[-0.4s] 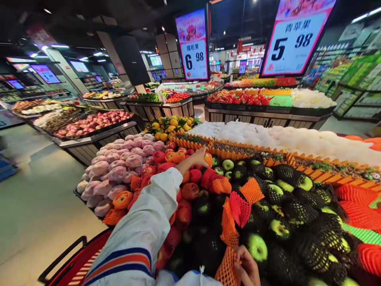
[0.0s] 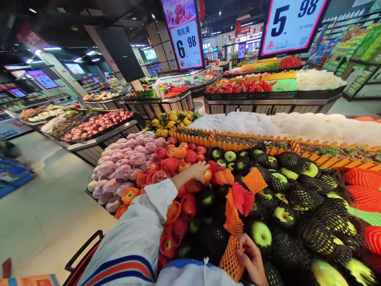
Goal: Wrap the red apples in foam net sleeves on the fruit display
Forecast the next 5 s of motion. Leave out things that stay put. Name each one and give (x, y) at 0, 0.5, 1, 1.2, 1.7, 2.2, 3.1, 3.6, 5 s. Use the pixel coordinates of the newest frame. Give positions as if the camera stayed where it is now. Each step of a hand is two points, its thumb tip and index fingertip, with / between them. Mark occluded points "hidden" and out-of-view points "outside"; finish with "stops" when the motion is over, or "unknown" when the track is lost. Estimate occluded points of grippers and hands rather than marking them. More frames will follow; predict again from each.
red apple: (201, 150) (201, 150) (205, 154) (202, 150) outside hidden outside outside outside
orange foam net sleeve: (232, 258) (234, 256) (234, 254) (233, 256) (227, 271) (234, 270) (244, 259) (236, 264) (230, 242)
left hand: (204, 185)/(209, 169) (207, 156)/(205, 153) (205, 162)/(206, 150) (209, 156)/(205, 142) (228, 242)/(225, 216) (228, 250)/(226, 220) (240, 270)/(234, 226) outside/(235, 256) unknown
right hand: (238, 248)/(238, 252) (240, 248)/(240, 251) (240, 247)/(239, 249) (241, 247)/(240, 248) (234, 262)/(235, 260) (235, 256)/(235, 254) (246, 246)/(246, 242) (250, 246)/(245, 244) (239, 250)/(239, 245)

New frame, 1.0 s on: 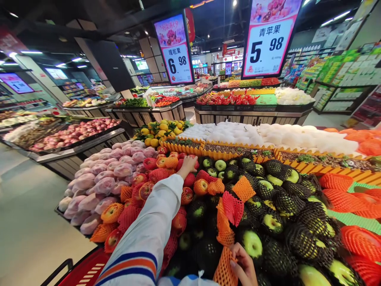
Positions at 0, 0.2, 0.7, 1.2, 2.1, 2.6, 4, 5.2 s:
red apple: (195, 164) (191, 162) outside hidden outside outside outside outside
orange foam net sleeve: (226, 269) (225, 271) outside outside (236, 273) (228, 279) (222, 256) (238, 252)
left hand: (196, 171)/(196, 159) (199, 165)/(196, 151) (219, 255)/(216, 227) (219, 264)/(217, 232) outside/(226, 238) outside/(227, 270) unknown
right hand: (232, 260)/(231, 262) (233, 260)/(232, 261) (226, 278)/(227, 275) (227, 270)/(226, 268) (238, 257)/(237, 253) (241, 257)/(237, 255) (230, 263)/(231, 258) (239, 277)/(237, 241)

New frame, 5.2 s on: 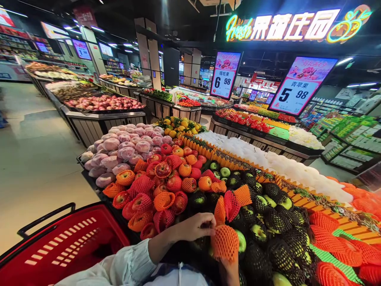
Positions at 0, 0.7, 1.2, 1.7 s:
red apple: (225, 242) (244, 210) (259, 183) (219, 149)
orange foam net sleeve: (225, 243) (244, 211) (259, 183) (216, 151)
red apple: hidden (202, 159) (202, 158) (202, 143)
left hand: (219, 235)/(210, 231) (210, 173)/(209, 171) (207, 161)/(205, 157) (203, 148)/(199, 143)

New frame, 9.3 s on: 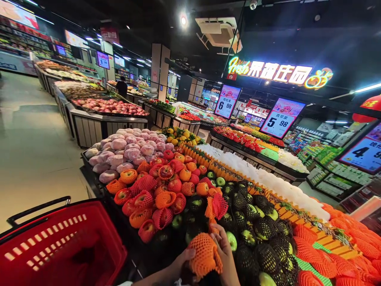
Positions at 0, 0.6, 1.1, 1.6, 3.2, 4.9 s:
red apple: (202, 255) (202, 256) (215, 243) (205, 250) (190, 164) (197, 163)
orange foam net sleeve: (204, 255) (203, 258) (215, 244) (205, 252) (190, 164) (197, 163)
left hand: (195, 245)/(206, 254) (196, 252)/(207, 241) (201, 238)/(195, 241) (200, 234)/(190, 241) (196, 168)/(190, 159) (189, 162)/(190, 156)
right hand: (213, 236)/(211, 231) (201, 279)/(205, 234) (210, 256)/(213, 233) unknown

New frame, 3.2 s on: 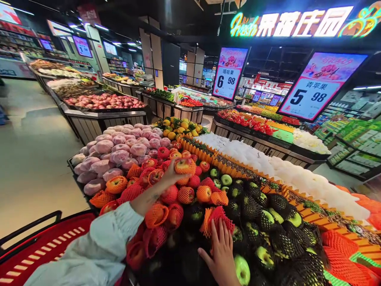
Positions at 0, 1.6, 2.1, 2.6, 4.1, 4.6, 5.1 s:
red apple: (185, 168) (197, 160) stops
orange foam net sleeve: (185, 168) (197, 160) stops
red apple: (186, 155) (186, 153) (187, 150) hidden (210, 243) (220, 260) (217, 255)
pink-red foam net sleeve: (220, 220) (221, 218) (223, 222) (224, 227) (227, 265) (225, 269) (220, 264)
orange foam net sleeve: (207, 222) (206, 223) (209, 220) (210, 223) outside stops
left hand: (190, 174)/(183, 160) (188, 159)/(188, 152) (192, 152)/(187, 149) unknown
right hand: (202, 245)/(212, 220) (210, 238)/(210, 229) (215, 234)/(217, 227) (218, 230)/(233, 218) (225, 246)/(226, 243) (231, 238)/(227, 234) (216, 266)/(216, 233)

